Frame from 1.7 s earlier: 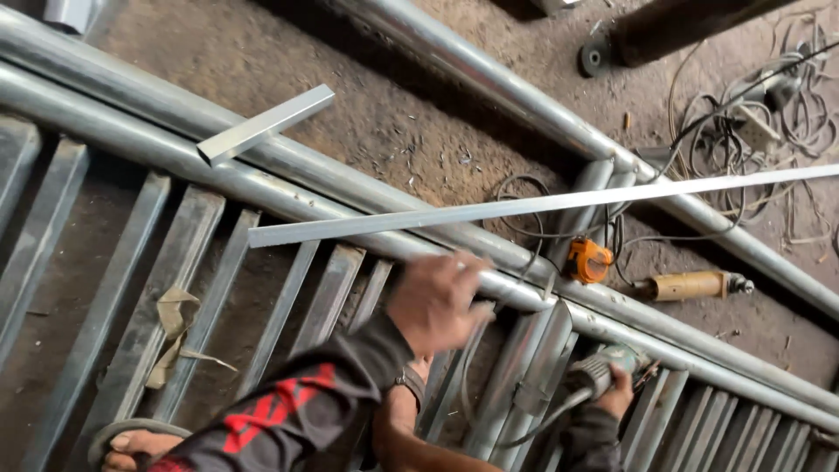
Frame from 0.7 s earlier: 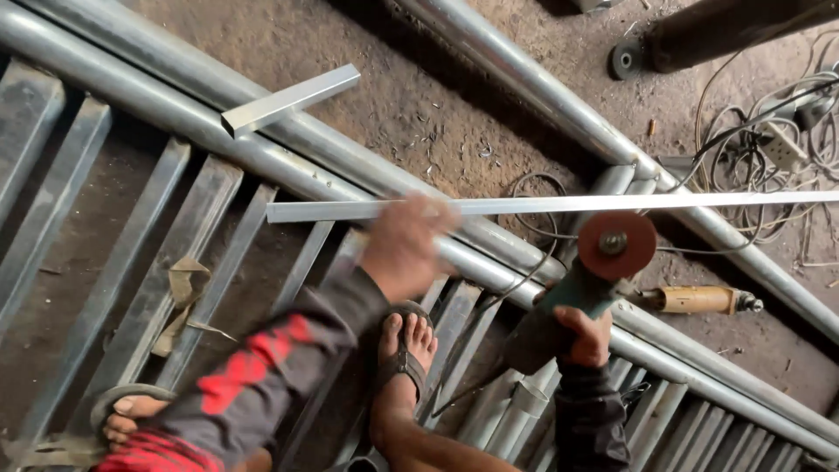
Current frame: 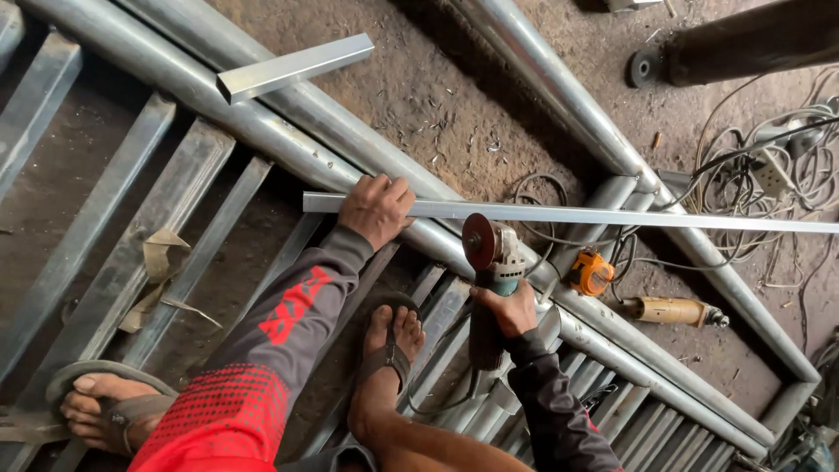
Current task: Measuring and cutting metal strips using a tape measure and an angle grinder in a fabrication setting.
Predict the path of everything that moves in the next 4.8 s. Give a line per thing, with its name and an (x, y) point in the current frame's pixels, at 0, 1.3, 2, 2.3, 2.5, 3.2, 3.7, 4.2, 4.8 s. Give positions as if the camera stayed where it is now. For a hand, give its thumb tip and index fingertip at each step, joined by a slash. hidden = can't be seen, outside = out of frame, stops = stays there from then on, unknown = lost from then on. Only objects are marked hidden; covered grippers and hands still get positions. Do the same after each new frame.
angle grinder with red disc: (496, 282) (510, 284) (511, 284) (513, 281) (514, 276) (514, 268) (514, 270) (512, 275) (513, 277)
left hand: (409, 216)/(399, 205) (425, 209)/(422, 221) stops
right hand: (460, 282)/(488, 275) (478, 288)/(502, 286) (479, 290)/(502, 291) (485, 288)/(504, 291) (479, 285)/(500, 287) (473, 275)/(500, 276) (471, 280)/(509, 275) (489, 276)/(509, 279) (478, 276)/(508, 282)

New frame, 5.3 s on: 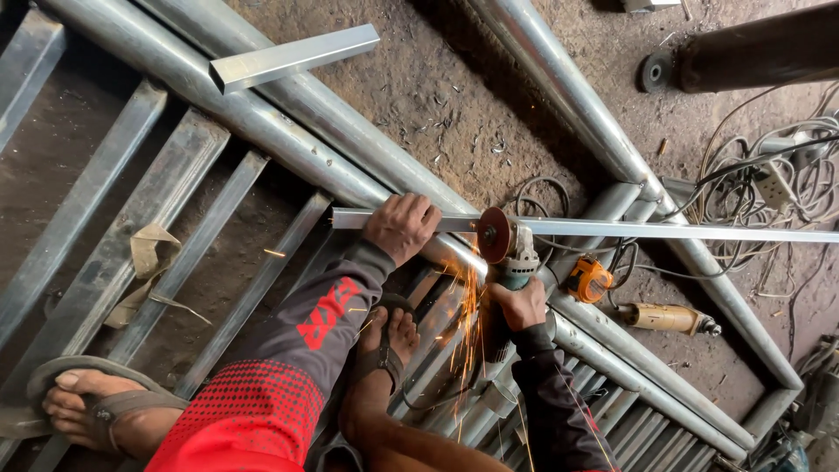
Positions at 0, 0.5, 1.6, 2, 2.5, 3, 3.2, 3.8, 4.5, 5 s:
long square metal tube: (585, 228) (592, 233) (599, 236) stops
angle grinder with red disc: (511, 275) (512, 271) (506, 284) (508, 279) (510, 274) (510, 277) (510, 280) (511, 273) (517, 298) (508, 291)
left hand: (425, 208)/(422, 220) (427, 214)/(423, 221) (423, 210)/(424, 217) (425, 211)/(426, 217) (426, 216)/(426, 215) (423, 218)/(426, 215) (423, 217)/(426, 217) (421, 218)/(427, 216) (444, 225)/(424, 210) (424, 218)/(420, 218)
right hand: (464, 280)/(495, 281) (472, 274)/(497, 273) (473, 289)/(495, 290) (466, 282)/(495, 282) (466, 282)/(495, 277) (468, 279)/(497, 276) (475, 291)/(499, 292) (477, 278)/(498, 278) (486, 301)/(504, 299) (478, 298)/(501, 295)

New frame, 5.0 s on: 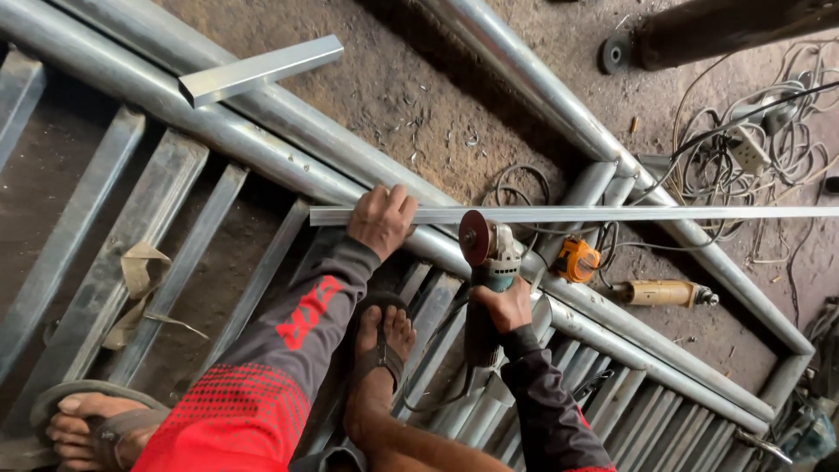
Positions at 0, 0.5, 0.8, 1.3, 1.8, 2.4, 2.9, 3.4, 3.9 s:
angle grinder with red disc: (494, 278) (493, 274) (493, 275) (495, 260) (496, 260) (494, 272) (496, 266) (496, 253) (504, 296)
right hand: (465, 287)/(489, 283) (466, 280)/(486, 283) (460, 282)/(483, 282) (461, 268)/(483, 268) (460, 269)/(482, 267) (456, 274)/(485, 267) (464, 273)/(489, 274) (469, 256)/(488, 260) (473, 301)/(498, 292)

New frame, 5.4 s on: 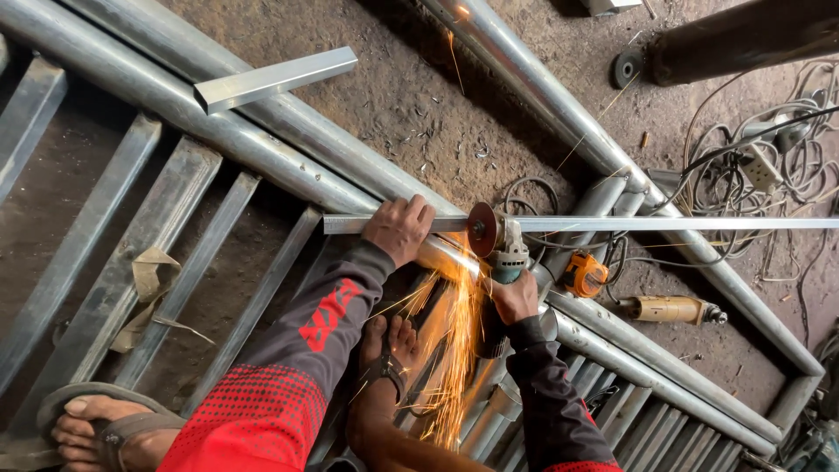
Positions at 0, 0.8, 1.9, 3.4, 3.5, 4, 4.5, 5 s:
long square metal tube: (581, 223) (587, 227) (646, 223) (646, 223) (646, 223) (646, 223) (728, 217) (645, 216)
angle grinder with red disc: (502, 271) (501, 280) (516, 306) (591, 397) (596, 392) (611, 384) (599, 384) (585, 390)
short square metal tube: hidden hidden (396, 226) (397, 197) (385, 143) (242, 16) (233, 30) (233, 30)
left hand: (415, 223)/(419, 223) (414, 227)/(420, 223) (426, 246)/(435, 226) (377, 212)/(372, 201) (357, 163)/(349, 156) (240, 39)/(207, 27) (547, 229)/(532, 207) (385, 190)/(380, 204)
right hand: (464, 276)/(488, 277) (459, 283)/(486, 282) (504, 303)/(519, 293) (547, 343)/(544, 324) (514, 335)/(510, 317) (411, 334)/(411, 340) (568, 348)/(611, 363) (571, 286)/(602, 249)

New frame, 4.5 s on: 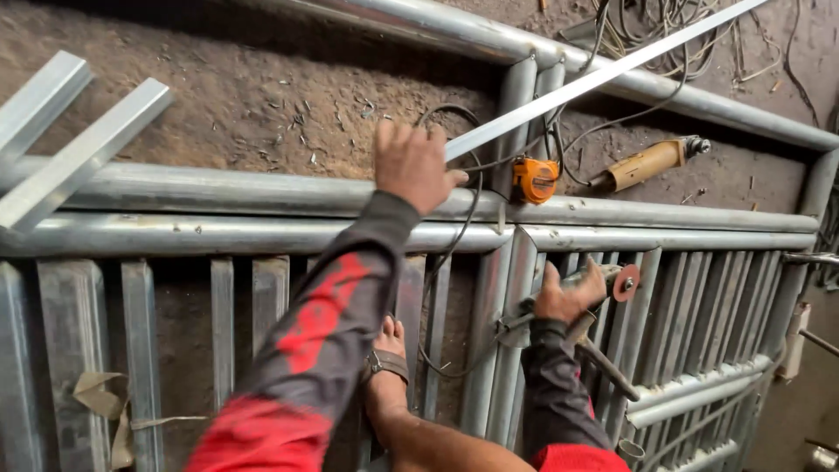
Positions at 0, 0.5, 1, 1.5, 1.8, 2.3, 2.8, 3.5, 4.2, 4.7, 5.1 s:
long square metal tube: (606, 73) (520, 116) (384, 163) (384, 163) (393, 161) (405, 154) (403, 156) (478, 115) (382, 159) (368, 164) (361, 164)
orange tape measure: (535, 180) (530, 181) (406, 269) (421, 237) (396, 187) (397, 178) (425, 181) (418, 174) (392, 183) stops
small pale marking chalk: (501, 218) hidden hidden hidden hidden hidden hidden hidden (321, 212) (297, 200) (295, 198)
left hand: (450, 168)/(423, 154) (265, 215)/(269, 230) (376, 263)/(373, 252) (189, 230)/(149, 217) (258, 202)/(241, 163) (258, 193)/(255, 181) (258, 195)/(244, 194) (273, 190)/(254, 197) stops
right hand: (544, 263)/(590, 259) (518, 203)/(530, 153) (402, 304)/(349, 226) (367, 227)/(378, 232) (331, 176)/(345, 176) (332, 168)/(346, 166) (380, 154)/(405, 140) (428, 196)/(449, 160) (313, 221)/(319, 215) (290, 207)/(293, 207) (290, 207)/(292, 206)

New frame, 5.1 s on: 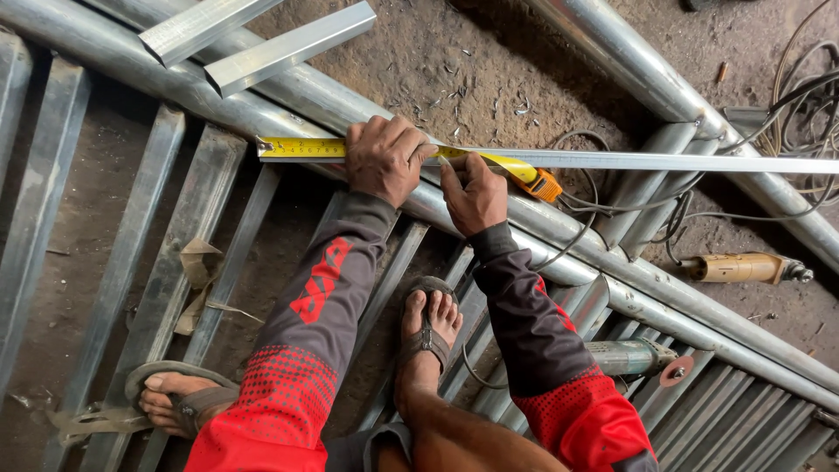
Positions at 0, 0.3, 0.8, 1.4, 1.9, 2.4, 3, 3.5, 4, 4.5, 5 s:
long square metal tube: (551, 159) (559, 162) (649, 166) (678, 176) (657, 177) (690, 196) (673, 193) (614, 267) (614, 267) (623, 216) (622, 202)
angle grinder with red disc: (632, 358) (632, 358) (632, 358) (632, 358) (632, 358) (632, 358) (630, 358) (647, 355) (707, 270) (599, 294) (537, 265)
orange tape measure: (541, 186) (542, 186) (553, 180) (511, 130) stops
small pale marking chalk: (443, 160) (497, 182) (561, 208) (628, 236) (632, 242) stops
left hand: (442, 145)/(418, 148) (440, 140)/(418, 146) (443, 157)/(438, 159) (439, 173)/(456, 144) (402, 185)/(402, 162) (453, 196)/(445, 175) (430, 201)/(437, 181) (583, 436)/(559, 357) (546, 351)/(561, 288) (431, 210)/(422, 193) (441, 191)/(430, 197)
right hand: (446, 167)/(447, 168) (441, 197)/(450, 201) (560, 236)/(561, 239) (640, 241)/(645, 239) (544, 302)/(554, 290) (525, 217)/(546, 186) (586, 369)/(603, 372) (611, 357)/(591, 342) (679, 304)/(677, 250) (564, 305)/(584, 284) (505, 276)/(532, 263)

